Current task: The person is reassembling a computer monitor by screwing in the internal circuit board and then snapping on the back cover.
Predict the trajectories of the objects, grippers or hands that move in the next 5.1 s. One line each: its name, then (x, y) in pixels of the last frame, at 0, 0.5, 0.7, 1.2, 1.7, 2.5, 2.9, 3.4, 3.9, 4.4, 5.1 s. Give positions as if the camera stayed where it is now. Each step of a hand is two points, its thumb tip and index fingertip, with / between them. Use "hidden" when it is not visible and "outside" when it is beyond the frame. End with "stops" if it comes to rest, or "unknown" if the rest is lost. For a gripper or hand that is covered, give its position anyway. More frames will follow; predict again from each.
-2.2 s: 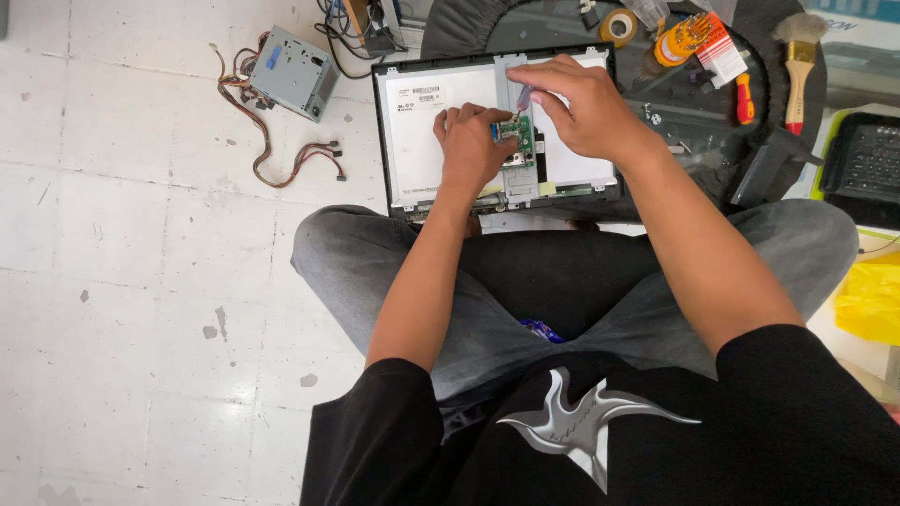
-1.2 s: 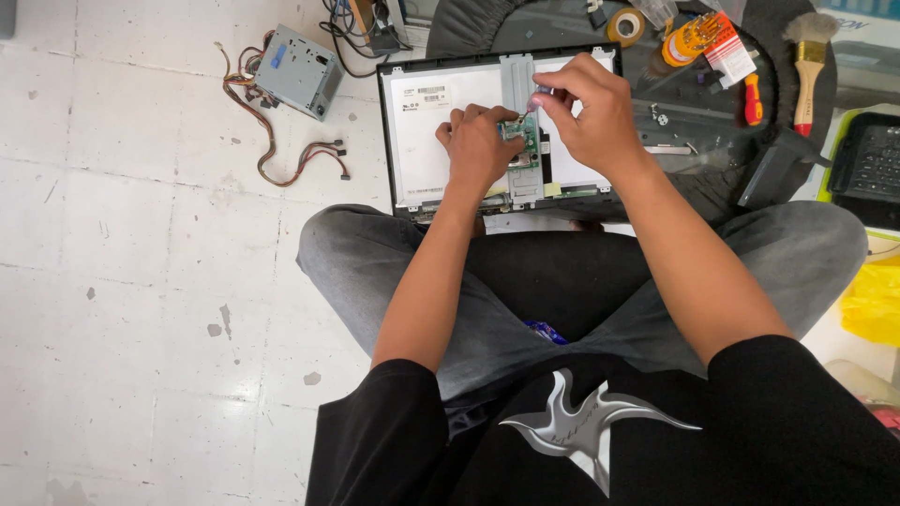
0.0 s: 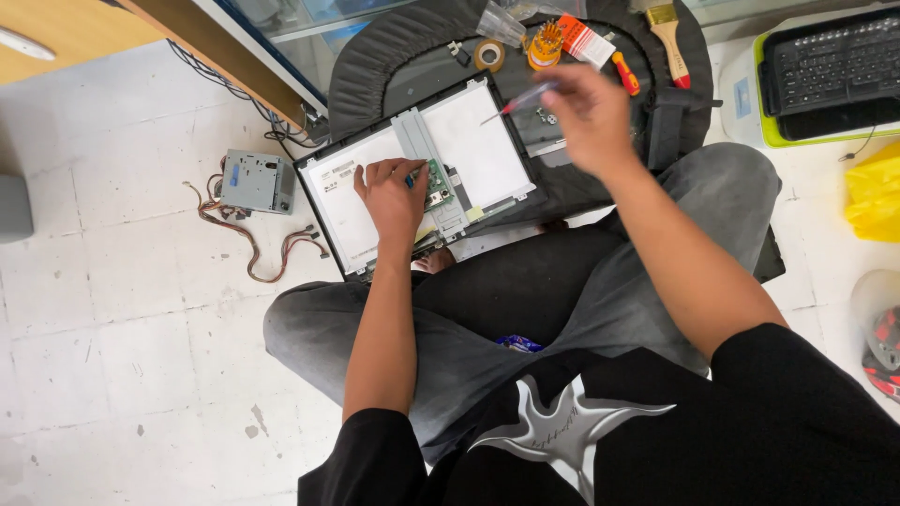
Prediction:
small screwdriver with translucent purple handle: (520, 101) (777, 19) (755, 23) (603, 90) (421, 145) (410, 151) stops
left hand: (427, 168)/(422, 165) (419, 167)/(415, 171) (419, 170)/(418, 174) (422, 182)/(415, 169) (426, 180)/(411, 165) (427, 183)/(419, 164) (421, 177)/(418, 164) (428, 159)/(426, 156) (417, 160)/(417, 138) (417, 158)/(403, 149) (424, 151)/(411, 156)
right hand: (544, 98)/(539, 73) (828, 19)/(835, 14) (808, 22)/(814, 16) (623, 60)/(630, 45) (424, 135)/(418, 121) (412, 140)/(407, 130) (402, 148)/(395, 136) (402, 145)/(402, 133) (408, 146)/(395, 137) (400, 148)/(393, 137) (420, 142)/(389, 136)

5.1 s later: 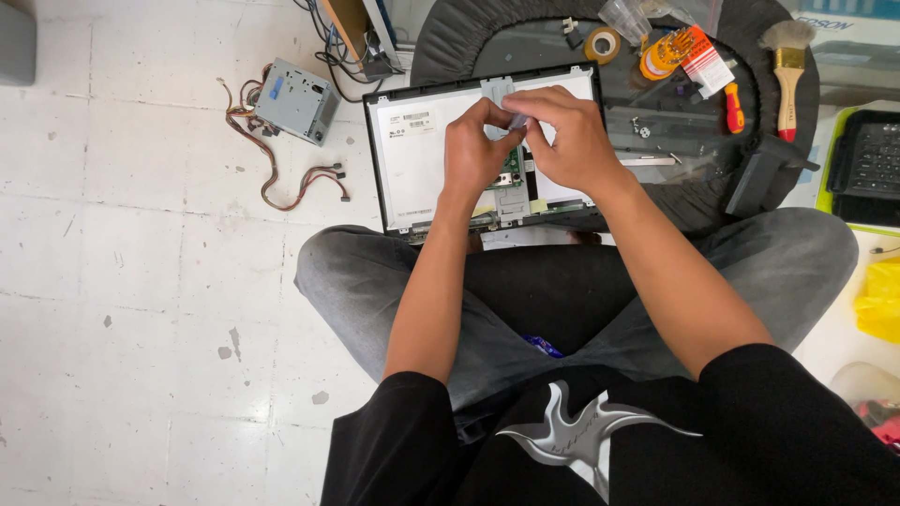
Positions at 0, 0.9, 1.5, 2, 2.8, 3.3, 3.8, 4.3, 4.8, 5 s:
small screwdriver with translucent purple handle: (517, 122) (512, 119) (541, 119) (583, 159) (582, 181) (587, 157) (635, 118) (658, 122) (673, 117) (664, 119)
left hand: (524, 128)/(508, 130) (511, 145)/(506, 123) (501, 158)/(493, 125) (498, 145)/(505, 129) (498, 146)/(503, 139) (494, 148)/(498, 140) (497, 142)/(502, 135) stops
right hand: (534, 120)/(504, 104) (519, 123)/(509, 99) (546, 114)/(544, 87) (582, 119)/(572, 108) (507, 149)/(509, 143) (502, 147)/(510, 142) (619, 124)/(622, 117) (645, 121)/(649, 112) (662, 113)/(658, 108) (644, 120)/(651, 107)

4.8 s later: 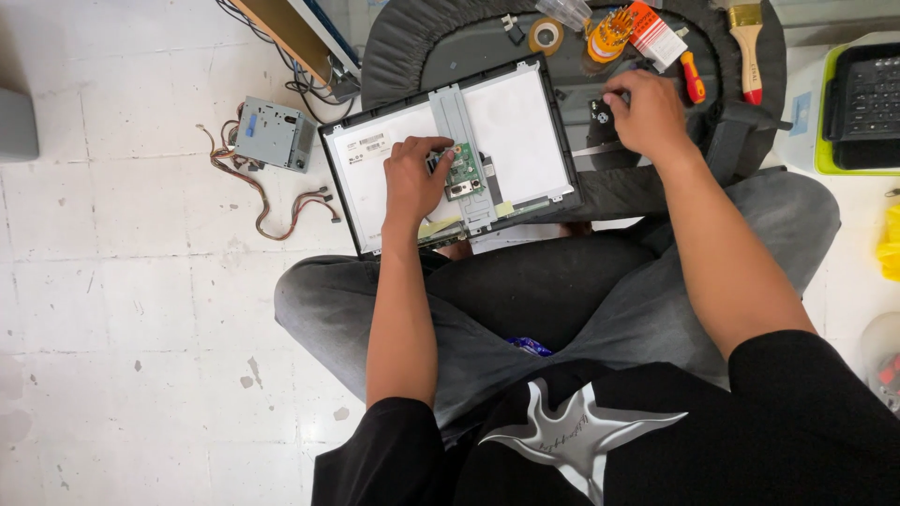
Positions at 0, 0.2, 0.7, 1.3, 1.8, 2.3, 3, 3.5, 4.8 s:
small screwdriver with translucent purple handle: (623, 98) (614, 101) (621, 98) (606, 113) (525, 139) (482, 152) (488, 138) (492, 127) (476, 147)
tiny silver screw: hidden hidden hidden (558, 123) (487, 142) (449, 149) hidden hidden hidden
right hand: (610, 96)/(606, 91) (594, 106)/(600, 91) (604, 97)/(603, 95) (559, 126)/(566, 111) (493, 146)/(490, 140) (460, 150)/(448, 146) (477, 144)/(450, 139) (476, 127)/(467, 111) (461, 149)/(460, 146)

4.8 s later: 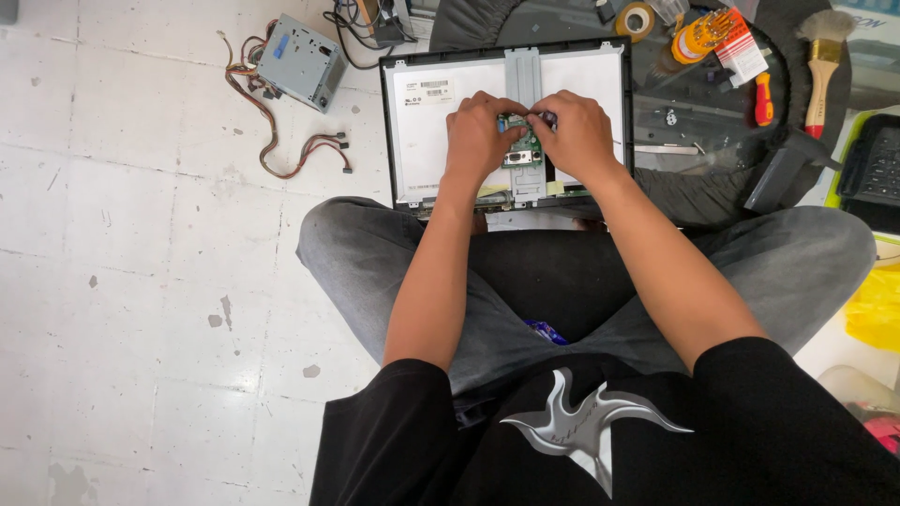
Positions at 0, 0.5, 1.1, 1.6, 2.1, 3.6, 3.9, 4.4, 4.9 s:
small screwdriver with translucent purple handle: (548, 119) (551, 122) (575, 83) (562, 95) (561, 95) (547, 89) stops
left hand: (522, 128)/(524, 113) (522, 127)/(525, 114) (523, 128)/(523, 113) (522, 129)/(524, 113) (523, 128)/(522, 113) (524, 126)/(522, 112) (523, 126)/(521, 114) (521, 131)/(516, 102) (529, 174)/(514, 101)
right hand: (533, 117)/(531, 114) (534, 119)/(531, 115) (579, 70)/(583, 46) (568, 88)/(570, 70) (566, 91)/(565, 73) (526, 91)/(550, 82) (547, 84)/(533, 61) (550, 75)/(542, 63) (534, 80)/(543, 68)

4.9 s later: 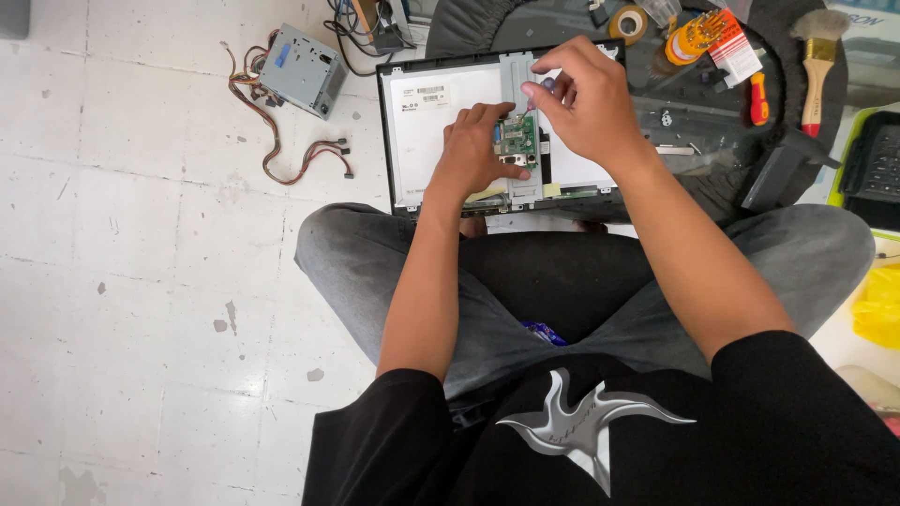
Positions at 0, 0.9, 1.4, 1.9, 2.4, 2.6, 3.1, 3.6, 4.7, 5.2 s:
right hand: (529, 86)/(537, 74) (520, 89)/(551, 84) (518, 94)/(546, 89) (526, 90)/(548, 86) (529, 90)/(531, 77) (523, 87)/(557, 85) (517, 96)/(563, 96) (519, 93)/(556, 91) (524, 91)/(555, 90) (526, 94)/(548, 88)

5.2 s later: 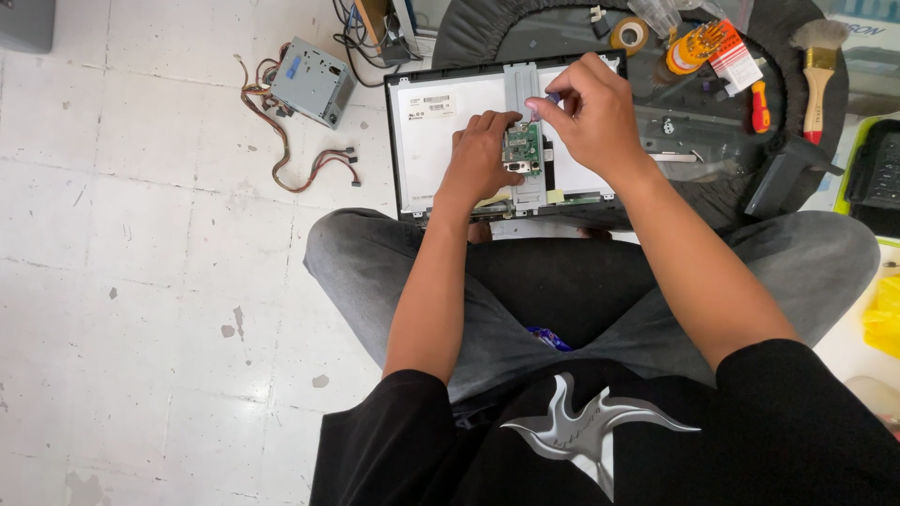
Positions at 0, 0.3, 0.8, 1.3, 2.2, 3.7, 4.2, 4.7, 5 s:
small screwdriver with translucent purple handle: (543, 104) (535, 103) (540, 102) (538, 104) (578, 119) (563, 171) (581, 113) (545, 106) (544, 106)
left hand: (522, 183)/(517, 119) (521, 182)/(519, 119) (508, 181)/(515, 115) (503, 181)/(515, 117) (506, 184)/(513, 118) (505, 183)/(515, 120) (507, 183)/(514, 120) (513, 184)/(515, 119) (519, 184)/(520, 125)
right hand: (530, 103)/(552, 97) (542, 103)/(530, 87) (549, 98)/(538, 83) (546, 98)/(535, 87) (595, 83)/(588, 66) (544, 173)/(544, 166) (588, 96)/(589, 77) (550, 94)/(546, 80) (545, 96)/(543, 83)

